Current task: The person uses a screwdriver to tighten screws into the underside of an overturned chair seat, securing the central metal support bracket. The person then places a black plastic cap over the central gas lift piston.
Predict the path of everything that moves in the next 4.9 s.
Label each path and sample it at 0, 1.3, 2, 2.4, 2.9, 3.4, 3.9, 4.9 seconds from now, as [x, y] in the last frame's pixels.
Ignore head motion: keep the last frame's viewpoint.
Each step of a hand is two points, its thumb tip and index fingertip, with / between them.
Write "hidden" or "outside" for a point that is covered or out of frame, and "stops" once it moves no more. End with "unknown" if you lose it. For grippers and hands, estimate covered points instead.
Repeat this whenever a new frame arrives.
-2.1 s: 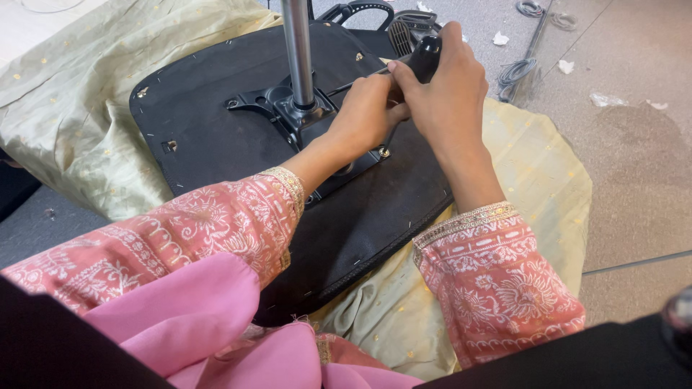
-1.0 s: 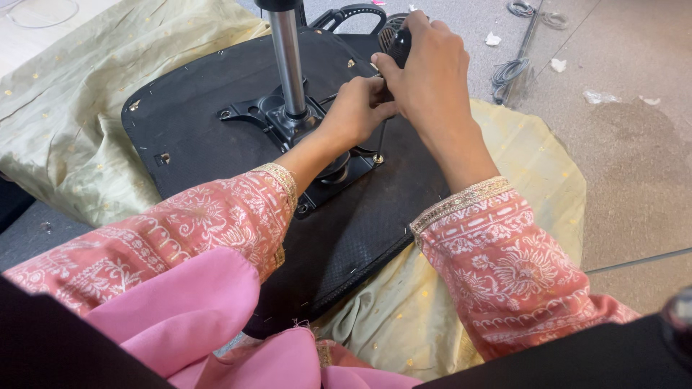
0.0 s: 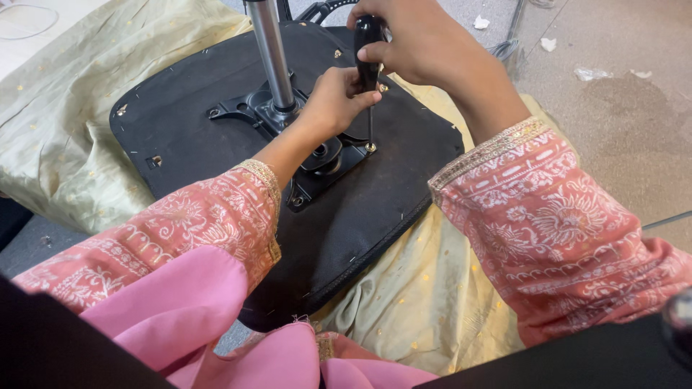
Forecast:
black-handled screwdriver: [369, 73] [345, 85] [332, 163] [332, 168] [381, 188] [370, 194] [387, 194] [393, 200]
silver screw: hidden hidden [250, 217] [250, 217] [250, 217] [255, 210] [285, 194] [298, 195]
silver screw: [371, 147] [357, 150] stops
left hand: [379, 96]/[376, 87] [339, 116]/[336, 109] [260, 234]/[242, 195] [254, 242]/[232, 202] [232, 214]/[225, 198] [266, 211]/[262, 204] [281, 189]/[283, 187] [300, 196]/[297, 190]
right hand: [362, 54]/[357, 20] [342, 25]/[393, 47] [392, 134]/[381, 161] [389, 141]/[380, 167] [439, 177]/[425, 196] [430, 174]/[416, 200] [430, 165]/[430, 192] [437, 172]/[435, 195]

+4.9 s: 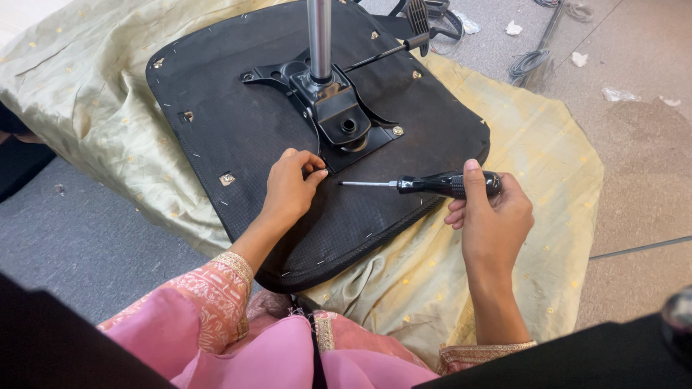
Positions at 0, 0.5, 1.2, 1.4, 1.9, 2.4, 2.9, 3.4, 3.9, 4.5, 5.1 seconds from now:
black-handled screwdriver: [422, 185] [422, 185] [388, 127] [380, 117] [362, 112] [359, 108] [260, 121] [228, 135] stops
left hand: [323, 172]/[320, 166] [324, 172]/[320, 170] [327, 173]/[322, 166] [325, 172]/[324, 166] [316, 173]/[320, 159] [331, 169]/[315, 139] [273, 140]/[279, 148] [245, 141]/[262, 150] [251, 144]/[267, 153] stops
right hand: [472, 161]/[464, 185] [473, 161]/[464, 185] [412, 83]/[430, 99] [392, 76]/[416, 74] [358, 77]/[391, 63] [364, 52]/[395, 65] [321, 96]/[313, 87] [327, 169]/[323, 160] [317, 170]/[326, 159] [328, 170]/[324, 162] [318, 172]/[328, 162]

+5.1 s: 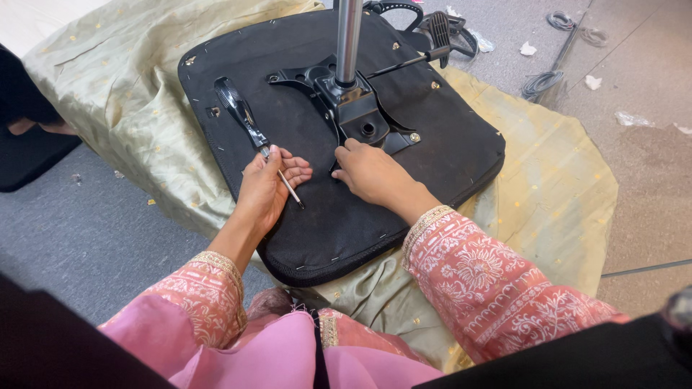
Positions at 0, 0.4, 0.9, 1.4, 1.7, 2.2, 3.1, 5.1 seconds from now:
right hand: [335, 175]/[345, 165] [339, 160]/[348, 157] [339, 176]/[345, 167] [343, 172]/[340, 167] [340, 177]/[343, 169] [337, 174]/[342, 165] [343, 176]/[341, 170] [344, 168]/[348, 163]

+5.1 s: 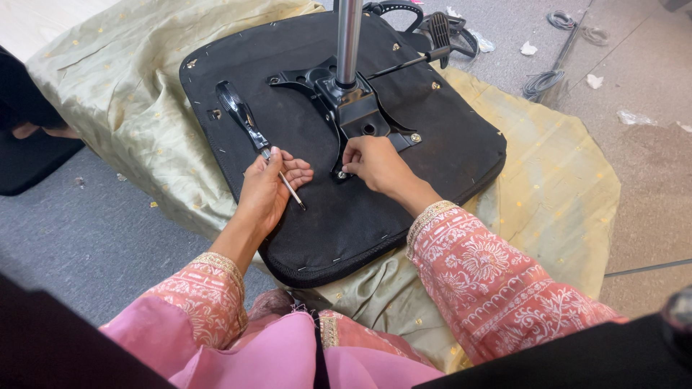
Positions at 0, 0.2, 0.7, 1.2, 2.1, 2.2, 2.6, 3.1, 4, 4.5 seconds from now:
black-handled screwdriver: [257, 138] [256, 138] [255, 138] [272, 134] [349, 99] [348, 100] [347, 101] stops
silver screw: [342, 174] [340, 175] [340, 175] [340, 174] [345, 174] [345, 174] [345, 174] [345, 174] [332, 171] [335, 161]
left hand: [273, 147]/[288, 156] [273, 147]/[288, 156] [273, 147]/[287, 156] [288, 146]/[301, 158] [343, 117]/[343, 103] [343, 118]/[342, 105] [341, 119]/[341, 108] [347, 124]/[341, 114] [356, 127]/[347, 112] [350, 115]/[341, 86]
right hand: [345, 169]/[348, 164] [346, 171]/[348, 166] [335, 175]/[344, 168] [330, 132]/[334, 120] [337, 74]/[358, 25] [335, 76]/[355, 27] [333, 78]/[354, 29] [318, 95]/[358, 45] [314, 95]/[367, 70] [349, 100]/[332, 61]

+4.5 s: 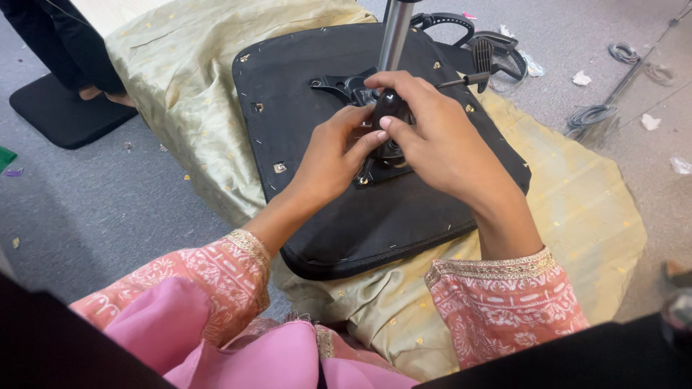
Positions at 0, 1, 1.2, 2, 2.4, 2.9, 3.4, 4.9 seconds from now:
silver screw: [363, 180] [362, 175] [361, 175] [378, 177] [374, 183] [376, 175] [367, 174] [364, 173]
left hand: [384, 133]/[379, 103] [389, 124]/[382, 94] [391, 127]/[384, 90] [385, 128]/[387, 101] [386, 127]/[389, 96] [367, 133]/[385, 101] [368, 122]/[379, 93] [366, 117]/[378, 91]
right hand: [386, 122]/[375, 81] [396, 98]/[381, 65] [397, 104]/[388, 69] [396, 105]/[397, 67] [371, 102]/[419, 85] [369, 102]/[408, 79] [384, 103]/[376, 69] [385, 92]/[375, 62]

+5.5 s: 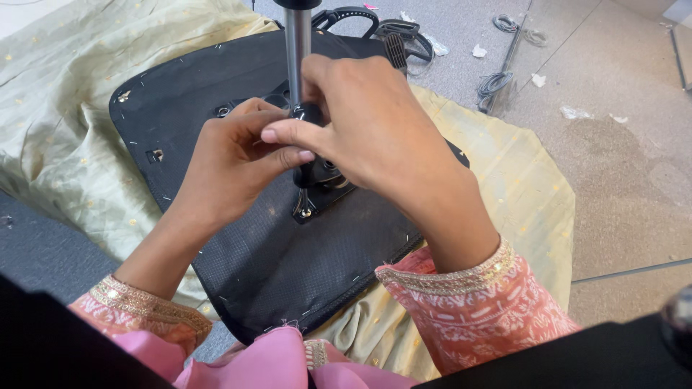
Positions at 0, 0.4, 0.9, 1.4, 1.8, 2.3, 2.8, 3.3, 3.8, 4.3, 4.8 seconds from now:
silver screw: [306, 212] [304, 213] [296, 211] [303, 212] [295, 211] [291, 210] [292, 210] [292, 212] [292, 212] stops
left hand: [307, 155]/[306, 131] [302, 145]/[304, 106] [315, 143]/[300, 103] [315, 154]/[302, 113] [307, 144]/[301, 105] [310, 141]/[296, 103] [314, 151]/[296, 107] [307, 152]/[301, 113] [305, 141]/[296, 106] [311, 151]/[287, 94] [315, 162]/[305, 117]
right hand: [270, 131]/[321, 104] [304, 127]/[307, 90] [311, 128]/[291, 79] [294, 141]/[328, 109] [299, 116]/[306, 95] [311, 130]/[290, 94] [286, 132]/[324, 105] [284, 136]/[322, 106] [308, 126]/[296, 93] [303, 137]/[286, 98] [282, 142]/[331, 118]

